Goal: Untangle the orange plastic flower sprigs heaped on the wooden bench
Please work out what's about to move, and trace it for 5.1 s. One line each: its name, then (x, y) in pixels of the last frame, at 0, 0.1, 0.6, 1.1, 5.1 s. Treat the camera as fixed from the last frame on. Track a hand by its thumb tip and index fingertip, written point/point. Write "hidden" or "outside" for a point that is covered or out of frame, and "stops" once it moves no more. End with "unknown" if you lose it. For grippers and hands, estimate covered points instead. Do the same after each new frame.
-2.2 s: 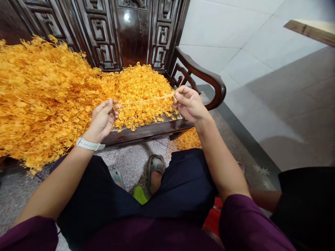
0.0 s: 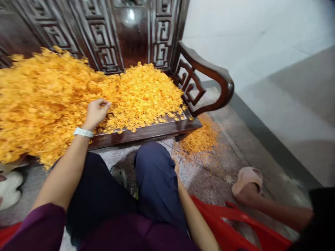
left hand: (111, 103)/(110, 105) (110, 105)/(110, 105) (101, 115)/(103, 115) (86, 115)/(79, 106) (74, 96)/(72, 100)
right hand: (165, 154)/(166, 153) (170, 148)/(169, 150) (111, 121)/(114, 126) (88, 107)/(90, 104) (93, 128)/(95, 127)

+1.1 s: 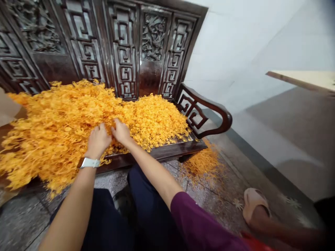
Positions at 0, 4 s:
left hand: (109, 134)/(103, 125) (111, 118)/(106, 120)
right hand: (111, 127)/(112, 125) (127, 146)/(126, 146)

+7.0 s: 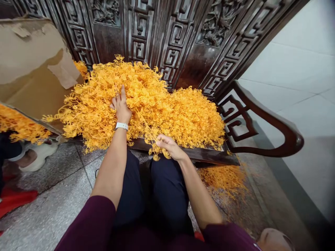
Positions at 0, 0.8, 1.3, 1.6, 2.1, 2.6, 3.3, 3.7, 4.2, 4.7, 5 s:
orange plastic flower sprig: (155, 143) (202, 178) (218, 150) (196, 127) (195, 125) (195, 125) (189, 123) (190, 124) (188, 126) (189, 127) (183, 128)
left hand: (128, 109)/(122, 86) (150, 114)/(130, 90) (206, 135)/(200, 140) (183, 111)/(183, 114) (191, 112)/(184, 119) (189, 116)/(179, 117) (183, 112)/(173, 115) (188, 117)/(178, 120) (182, 115)/(172, 119) (178, 120)/(174, 124) (172, 119)/(170, 124)
right hand: (156, 142)/(159, 145) (226, 186)/(222, 186) (239, 132)/(232, 132) (215, 130)/(211, 120) (206, 122)/(207, 123) (208, 126)/(207, 126) (206, 127)/(203, 126) (207, 120)/(203, 122) (200, 123)/(200, 125) (207, 118)/(207, 119) (219, 114)/(218, 116)

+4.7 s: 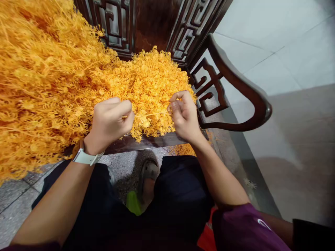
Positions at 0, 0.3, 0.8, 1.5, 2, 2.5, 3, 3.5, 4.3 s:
orange plastic flower sprig: (146, 121) (139, 123) (106, 113) (120, 121) (132, 125) (121, 129) (113, 123) (72, 126) (113, 88)
left hand: (129, 112)/(120, 122) (115, 114)/(109, 127) (85, 94)/(78, 113) (89, 82)/(84, 109) (125, 106)/(117, 118) (109, 88)/(102, 121) (101, 76)/(92, 112) (67, 80)/(67, 108) (96, 89)/(91, 89)
right hand: (170, 103)/(171, 104) (187, 92)/(186, 95) (171, 178)/(162, 173) (146, 101)/(141, 109) (147, 102)/(150, 105) (160, 98)/(166, 102) (160, 94)/(167, 97) (191, 79)/(196, 88) (163, 95)/(155, 97)

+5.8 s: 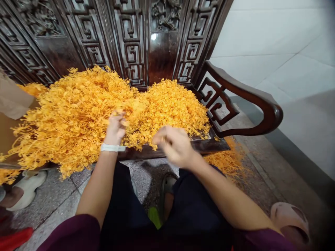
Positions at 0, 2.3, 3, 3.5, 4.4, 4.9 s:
orange plastic flower sprig: (131, 112) (133, 126) (124, 111) (138, 113) (144, 116) (150, 125)
left hand: (126, 112)/(120, 112) (136, 112)/(129, 118) (119, 111)/(113, 112) (131, 115)/(125, 112) (136, 113)/(131, 115) (149, 119)/(146, 120)
right hand: (155, 140)/(155, 148) (141, 157)/(141, 162) (174, 210)/(171, 205) (162, 117)/(162, 122) (162, 114)/(163, 115) (155, 125)/(155, 124)

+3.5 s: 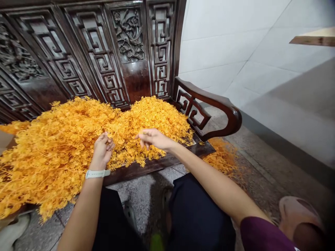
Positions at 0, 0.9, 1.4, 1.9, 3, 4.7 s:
orange plastic flower sprig: (119, 134) (125, 136) (130, 144) (120, 141) (136, 139) (116, 134)
left hand: (112, 137)/(107, 136) (115, 136)/(112, 137) (128, 139)/(126, 140) (115, 136)/(110, 140) (131, 136)/(132, 138) (108, 133)/(105, 136)
right hand: (139, 136)/(140, 140) (139, 133)/(141, 133) (133, 144)/(135, 143) (127, 180)/(120, 188) (139, 145)/(140, 142) outside/(169, 235)

